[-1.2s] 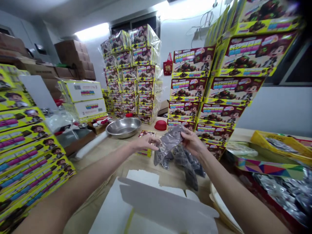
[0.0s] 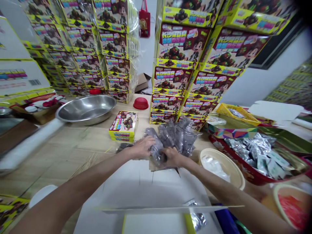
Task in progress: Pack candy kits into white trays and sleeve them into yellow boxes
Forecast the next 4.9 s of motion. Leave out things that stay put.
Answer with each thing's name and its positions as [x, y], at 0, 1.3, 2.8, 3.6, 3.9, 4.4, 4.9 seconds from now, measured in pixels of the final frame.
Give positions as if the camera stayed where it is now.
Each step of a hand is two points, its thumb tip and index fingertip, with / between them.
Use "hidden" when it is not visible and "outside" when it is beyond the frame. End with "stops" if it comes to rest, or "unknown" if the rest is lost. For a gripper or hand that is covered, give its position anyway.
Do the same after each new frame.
clear bag of dark candy: [156, 150] [163, 154] [173, 161] stops
left hand: [149, 152]/[157, 146] [131, 151]/[129, 153] [162, 124]/[159, 128] unknown
right hand: [162, 167]/[162, 157] [164, 155]/[162, 150] [187, 107]/[188, 110] [172, 128]/[172, 124] [151, 154]/[156, 134] [157, 143]/[154, 141] [172, 132]/[172, 132]

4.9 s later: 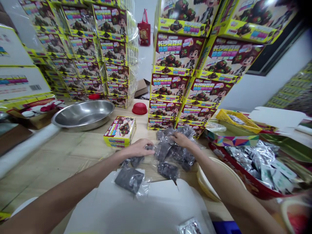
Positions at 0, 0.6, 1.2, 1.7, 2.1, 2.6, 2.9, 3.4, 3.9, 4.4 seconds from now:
left hand: [154, 153]/[155, 147] [157, 134]/[163, 121] [150, 139]/[147, 139] [151, 145]/[149, 140] [153, 143]/[151, 134] [162, 134]/[160, 137] [164, 141]/[160, 144] [160, 149]/[160, 146] [176, 143]/[175, 137] [156, 115]/[153, 111]
right hand: [170, 139]/[170, 139] [175, 121]/[169, 115] [175, 134]/[171, 130] [163, 138]/[163, 139] [164, 138]/[167, 137] [178, 109]/[183, 111] [180, 113]/[184, 116] [189, 147]/[194, 146] [168, 129]/[176, 130] [164, 147]/[165, 147]

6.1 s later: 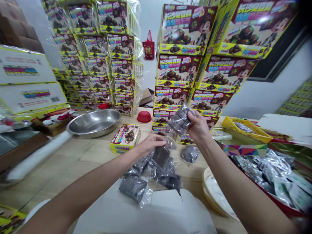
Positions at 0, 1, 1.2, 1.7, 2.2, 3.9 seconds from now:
clear bag of dark candy cubes: [180, 120] [171, 142] [177, 122] [169, 124] [188, 154] hidden
left hand: [168, 143]/[167, 145] [154, 152]/[154, 151] [156, 145]/[155, 141] [164, 152]/[162, 152] [153, 160]/[160, 144] [120, 151]/[119, 148]
right hand: [186, 113]/[189, 113] [175, 139]/[173, 140] [179, 129]/[177, 129] [173, 127]/[174, 126] [187, 156]/[182, 148] unknown

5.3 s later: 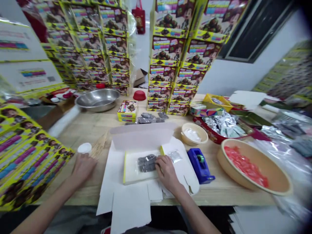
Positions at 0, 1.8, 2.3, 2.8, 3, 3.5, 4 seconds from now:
small white plastic cup: [84, 148] [86, 145] [99, 153] [137, 170] [134, 171] stops
small white sachet: hidden hidden hidden [202, 127] [198, 135] [165, 150] [137, 151]
left hand: [92, 162]/[94, 168] [90, 142]/[85, 142] [104, 154]/[101, 148] [139, 178]/[135, 171] [139, 177]/[136, 169] [135, 182]/[131, 161] [131, 172]/[133, 156]
right hand: [157, 165]/[154, 165] [192, 141]/[188, 137] unknown

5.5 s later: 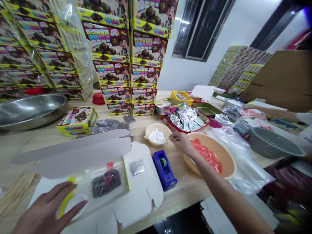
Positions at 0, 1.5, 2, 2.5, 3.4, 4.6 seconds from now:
silver foil sachet: [137, 167] hidden hidden [61, 180] [111, 186] hidden
silver foil sachet: hidden hidden [190, 115] [151, 158] [101, 193] hidden
right hand: [169, 138]/[169, 141] [183, 119]/[183, 119] [188, 116]/[188, 119] [156, 164]/[154, 163] [124, 148]/[128, 144] [117, 168]/[119, 153]

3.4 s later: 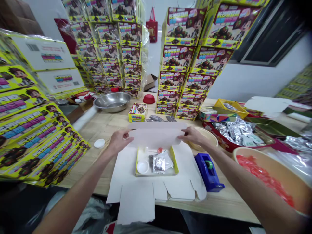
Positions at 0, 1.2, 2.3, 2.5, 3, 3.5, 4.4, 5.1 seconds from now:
yellow candy kit box: [156, 155] [156, 152] [156, 153] [157, 151] [154, 152] [156, 152] [166, 151] [167, 154]
left hand: [132, 138]/[130, 132] [145, 149]/[143, 145] [135, 142]/[128, 127] [134, 140]/[133, 144] [138, 155]/[140, 144] [164, 150]/[170, 145] [175, 159]/[178, 153] [182, 159]/[178, 147]
right hand: [179, 137]/[181, 136] [177, 149]/[175, 139] [173, 153]/[170, 146] [174, 154]/[171, 146] [170, 148]/[167, 143] [206, 170]/[206, 162] [226, 195]/[223, 199] [183, 160]/[182, 163]

